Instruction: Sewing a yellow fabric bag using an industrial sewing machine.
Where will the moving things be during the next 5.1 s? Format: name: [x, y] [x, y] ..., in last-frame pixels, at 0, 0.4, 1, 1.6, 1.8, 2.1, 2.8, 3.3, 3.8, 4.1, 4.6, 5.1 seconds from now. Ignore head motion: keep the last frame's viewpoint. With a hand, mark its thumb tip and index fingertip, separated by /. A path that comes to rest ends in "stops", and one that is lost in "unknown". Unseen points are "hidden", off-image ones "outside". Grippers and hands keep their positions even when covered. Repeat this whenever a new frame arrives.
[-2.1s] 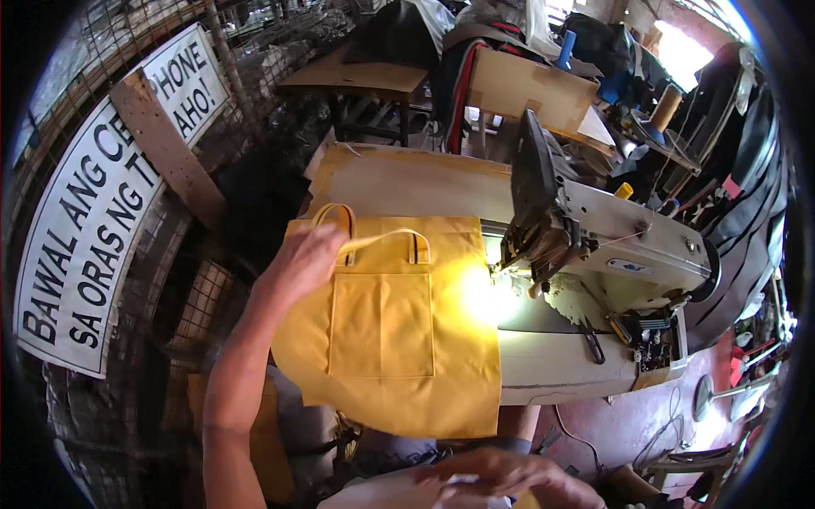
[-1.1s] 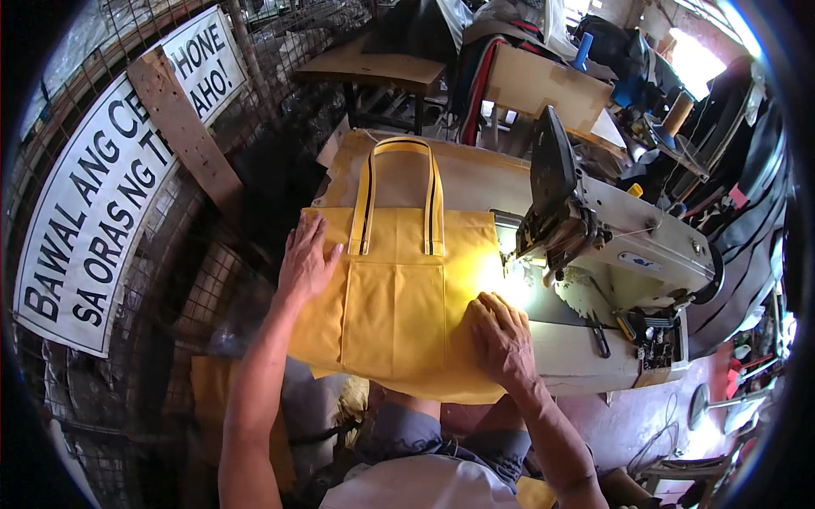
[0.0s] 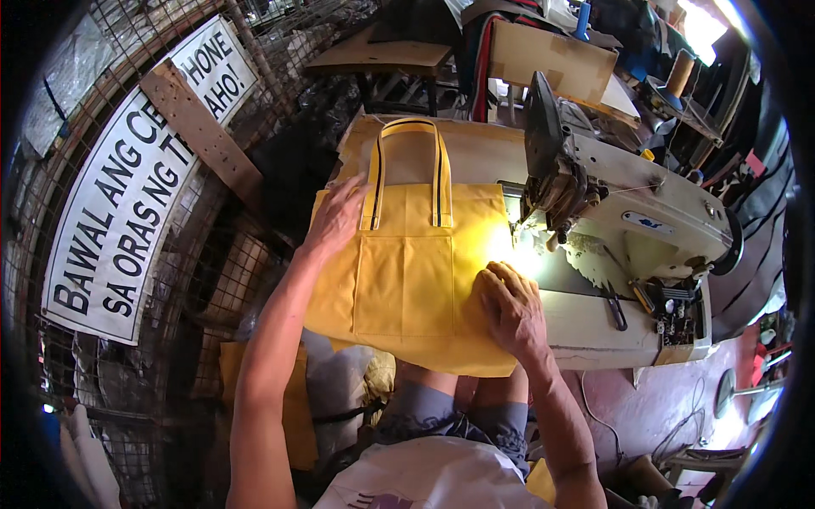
yellow tote bag panel with striped handle and pocket: [406, 275] [406, 275] [408, 274] [422, 296] [430, 301] [446, 304] [495, 319] stops
left hand: [354, 206]/[366, 188] [369, 204]/[373, 201] [327, 224]/[316, 213] [349, 272]/[338, 256] [376, 298]/[368, 273] [378, 303]/[363, 271] [440, 318]/[434, 301] [436, 325]/[429, 299] [430, 332]/[424, 303] [431, 328]/[425, 299] [423, 327]/[406, 292] [432, 314]/[421, 286]

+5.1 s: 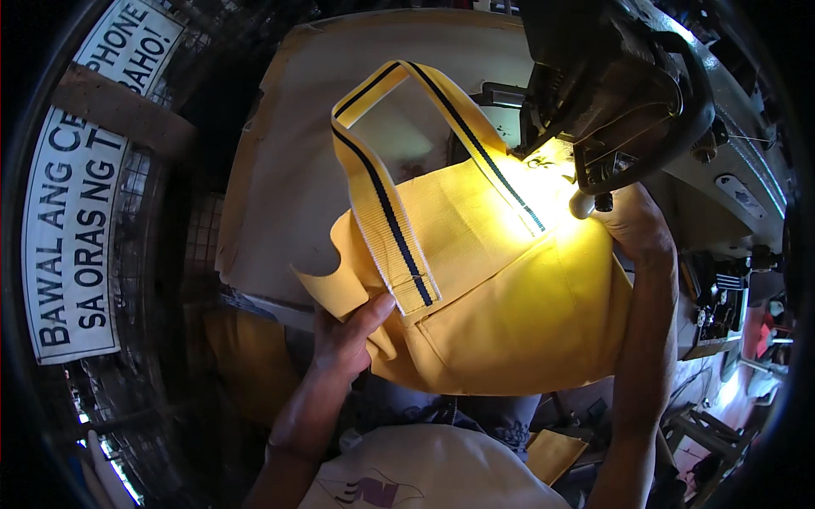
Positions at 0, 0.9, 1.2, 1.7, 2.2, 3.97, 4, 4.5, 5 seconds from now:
yellow tote bag panel with striped handle and pocket: [490, 290] [480, 322] [428, 325] [209, 386] [236, 458] stops
left hand: [381, 302]/[368, 255] [330, 367]/[332, 339] [278, 368]/[282, 345] [170, 436]/[168, 428] [260, 498]/[267, 498] [294, 340]/[283, 334] [294, 340]/[283, 334] [290, 341]/[282, 337] [283, 336]/[281, 339]
right hand: [570, 205]/[574, 172] [594, 167]/[587, 147] [614, 160]/[600, 149] [631, 150]/[620, 135] [646, 134]/[636, 123] [647, 259]/[647, 244] [646, 261]/[647, 246] [643, 261]/[643, 246] [641, 259]/[638, 244]

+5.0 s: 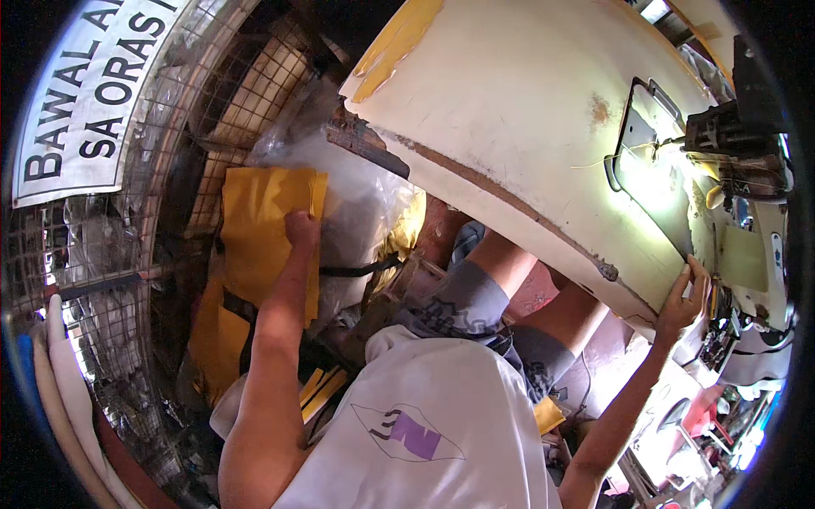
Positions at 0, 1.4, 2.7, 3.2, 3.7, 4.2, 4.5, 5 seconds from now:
plain yellow fabric panel: [269, 235] [220, 130] [585, 219] [602, 218] [602, 197] [593, 175] [590, 172] [582, 166]
left hand: [311, 216]/[307, 219] [190, 202]/[205, 167] [629, 210]/[635, 154] [612, 109]/[616, 67] [480, 91]/[477, 47] unknown
right hand: [691, 268]/[692, 256] [669, 269]/[675, 255] [648, 271]/[680, 251] [659, 247]/[692, 224] [671, 199]/[683, 184] [647, 240]/[667, 218] [644, 239]/[663, 214] [653, 226]/[665, 206]

